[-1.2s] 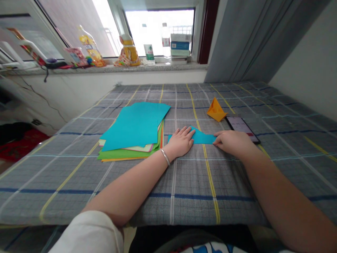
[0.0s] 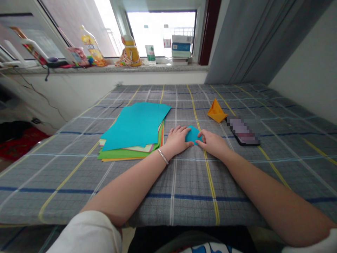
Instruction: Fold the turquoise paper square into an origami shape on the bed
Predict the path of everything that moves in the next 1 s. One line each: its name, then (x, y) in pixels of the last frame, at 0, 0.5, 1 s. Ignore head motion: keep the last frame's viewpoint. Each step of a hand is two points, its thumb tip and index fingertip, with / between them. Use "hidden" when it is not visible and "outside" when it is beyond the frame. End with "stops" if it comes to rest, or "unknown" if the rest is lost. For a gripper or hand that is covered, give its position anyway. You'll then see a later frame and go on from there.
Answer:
left hand: (194, 143)/(191, 128) (182, 144)/(178, 126) (173, 144)/(172, 127)

